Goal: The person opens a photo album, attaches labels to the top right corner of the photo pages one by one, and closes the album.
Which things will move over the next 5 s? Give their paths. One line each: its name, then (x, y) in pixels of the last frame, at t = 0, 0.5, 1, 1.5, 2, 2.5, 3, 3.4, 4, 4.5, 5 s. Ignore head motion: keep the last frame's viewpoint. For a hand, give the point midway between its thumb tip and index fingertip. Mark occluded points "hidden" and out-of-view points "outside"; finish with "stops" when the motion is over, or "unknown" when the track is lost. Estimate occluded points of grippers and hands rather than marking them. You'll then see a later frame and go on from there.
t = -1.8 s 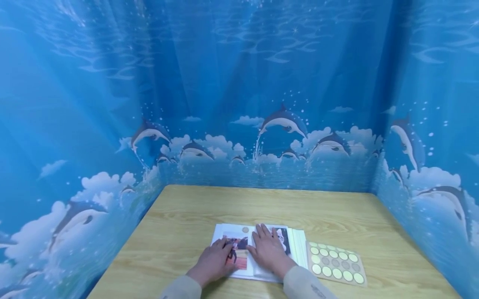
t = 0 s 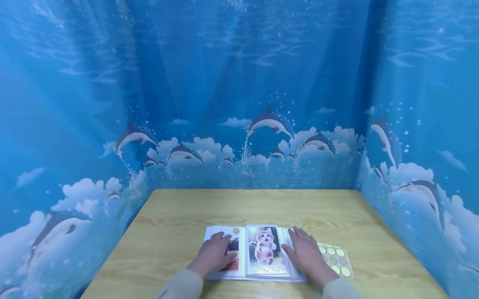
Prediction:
sheet of round yellow labels: (328, 259) (328, 259) (328, 259) (328, 259) (324, 259) (320, 247) (312, 235) (312, 234) (310, 234) (305, 232) (299, 231)
left hand: (233, 247) (255, 242) (284, 247) (296, 254) (300, 259) (298, 243) (290, 230) (292, 229) (296, 234) (293, 235) (294, 238)
right hand: (286, 238) (314, 237) (345, 248) (347, 254) (344, 258) (342, 244) (335, 237) (334, 237) (332, 237) (323, 229) (300, 236)

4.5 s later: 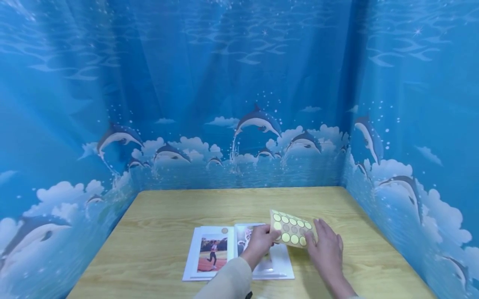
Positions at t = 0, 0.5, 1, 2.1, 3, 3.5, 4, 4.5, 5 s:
sheet of round yellow labels: (292, 229) (286, 229) (282, 231) (282, 233) (280, 235) (282, 236) (280, 233) (280, 235) (286, 237)
right hand: (309, 226) (287, 234) (286, 235) (288, 236) (283, 238) (287, 238) (284, 239) (286, 238) (293, 237)

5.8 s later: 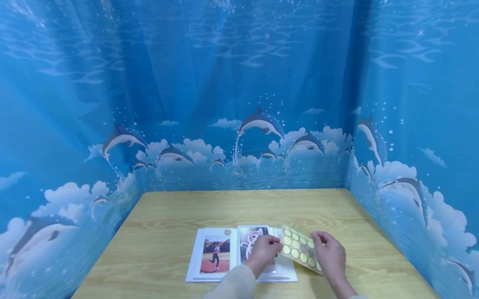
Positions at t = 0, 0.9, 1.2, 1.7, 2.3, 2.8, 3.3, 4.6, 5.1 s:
sheet of round yellow labels: (302, 248) (317, 256) stops
round yellow label: (312, 235) (298, 235) (296, 235) (291, 235) (281, 234) (273, 229) (268, 227) (266, 229) hidden
left hand: (283, 245) (270, 244) (259, 244) (253, 253) (256, 259) stops
right hand: (313, 233) (299, 235) (297, 235) (291, 235) (283, 232) (275, 228) (269, 226) (263, 235) (262, 241)

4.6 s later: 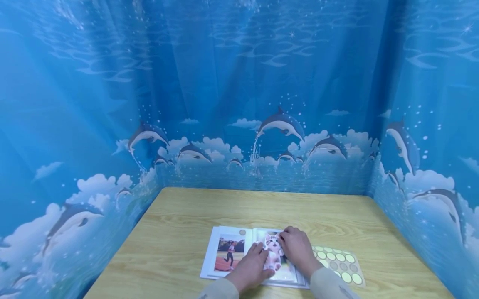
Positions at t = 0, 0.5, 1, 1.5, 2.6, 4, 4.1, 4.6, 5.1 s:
right hand: (278, 239) (277, 244) (277, 244) (274, 241) (278, 246) (279, 243) (281, 244) (289, 247) (290, 248)

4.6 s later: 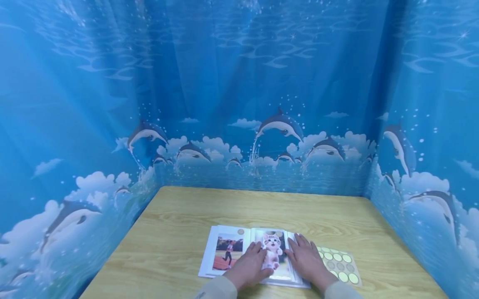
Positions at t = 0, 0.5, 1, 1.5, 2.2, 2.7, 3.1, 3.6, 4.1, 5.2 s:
left hand: (270, 262) (271, 266) (271, 265) (269, 262) (259, 253) (239, 247) (223, 250) (211, 260) (209, 266) (235, 248)

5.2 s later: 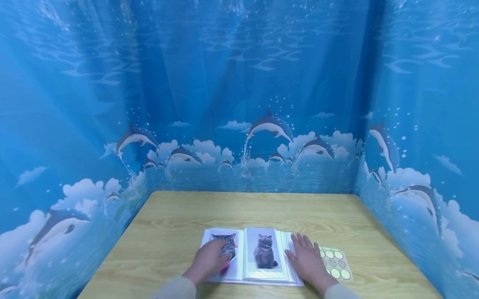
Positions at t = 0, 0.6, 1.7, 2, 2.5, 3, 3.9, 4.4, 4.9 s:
sheet of round yellow labels: (328, 262) (328, 262) (328, 262) (328, 262) (322, 261) (314, 248) (299, 240) stops
left hand: (228, 250) (253, 243) (291, 253) (296, 257) (300, 258) (293, 243) (281, 232) (286, 232) (289, 238)
right hand: (290, 243) (314, 241) (345, 254) (345, 255) (344, 256) (336, 246) (322, 242) (319, 241) (317, 239)

